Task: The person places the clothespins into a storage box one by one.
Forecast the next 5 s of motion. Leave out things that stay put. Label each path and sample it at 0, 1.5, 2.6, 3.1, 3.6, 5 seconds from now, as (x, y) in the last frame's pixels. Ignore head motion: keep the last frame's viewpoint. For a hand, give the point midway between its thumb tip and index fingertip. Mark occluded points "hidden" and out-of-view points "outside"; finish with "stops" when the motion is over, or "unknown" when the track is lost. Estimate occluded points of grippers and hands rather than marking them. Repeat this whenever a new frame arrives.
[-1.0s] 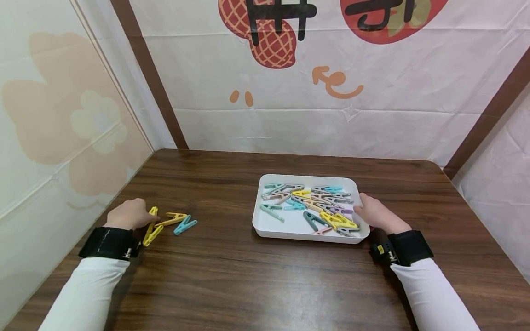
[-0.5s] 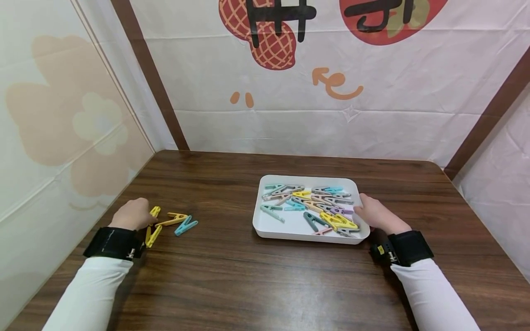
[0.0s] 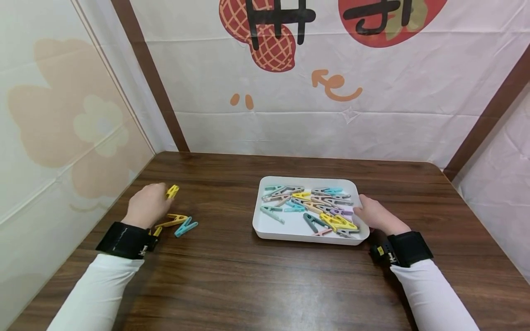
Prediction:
yellow clothespin: (171, 192) (273, 221) stops
left hand: (159, 199) (257, 220) (255, 214) (201, 205) (155, 215) (141, 233)

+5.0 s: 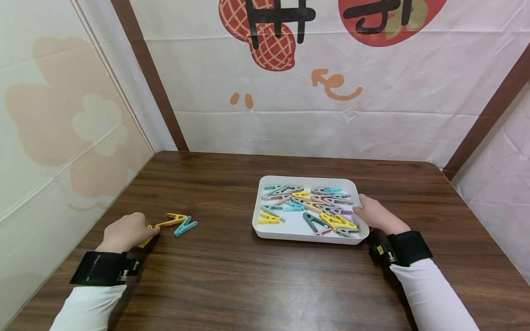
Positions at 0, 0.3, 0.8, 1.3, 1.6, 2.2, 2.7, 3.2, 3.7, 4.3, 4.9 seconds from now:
yellow clothespin: (149, 236) (145, 223) (175, 194) (239, 188) (268, 201) (266, 228) (274, 225) (268, 227) stops
left hand: (140, 233) (136, 228) (168, 194) (234, 190) (263, 205) (265, 227) (260, 223) (257, 216) (213, 200) (176, 210) (161, 219)

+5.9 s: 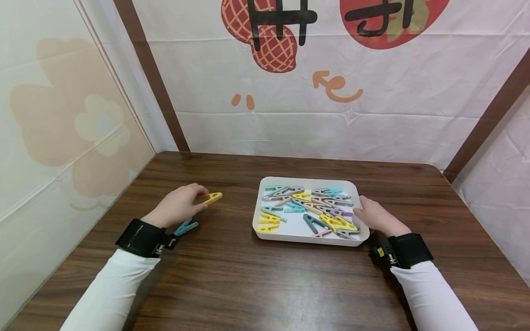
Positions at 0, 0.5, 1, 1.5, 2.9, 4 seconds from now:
orange clothespin: (210, 199) (268, 199) (293, 214) (297, 221) (293, 217) (293, 217)
left hand: (197, 200) (254, 202) (280, 216) (282, 220) (247, 200) (182, 225)

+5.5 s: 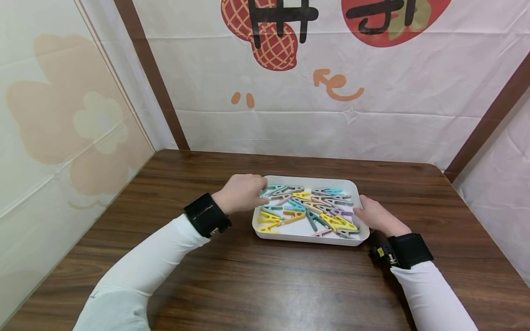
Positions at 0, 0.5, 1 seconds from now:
left hand: (255, 198) (290, 224) (290, 229)

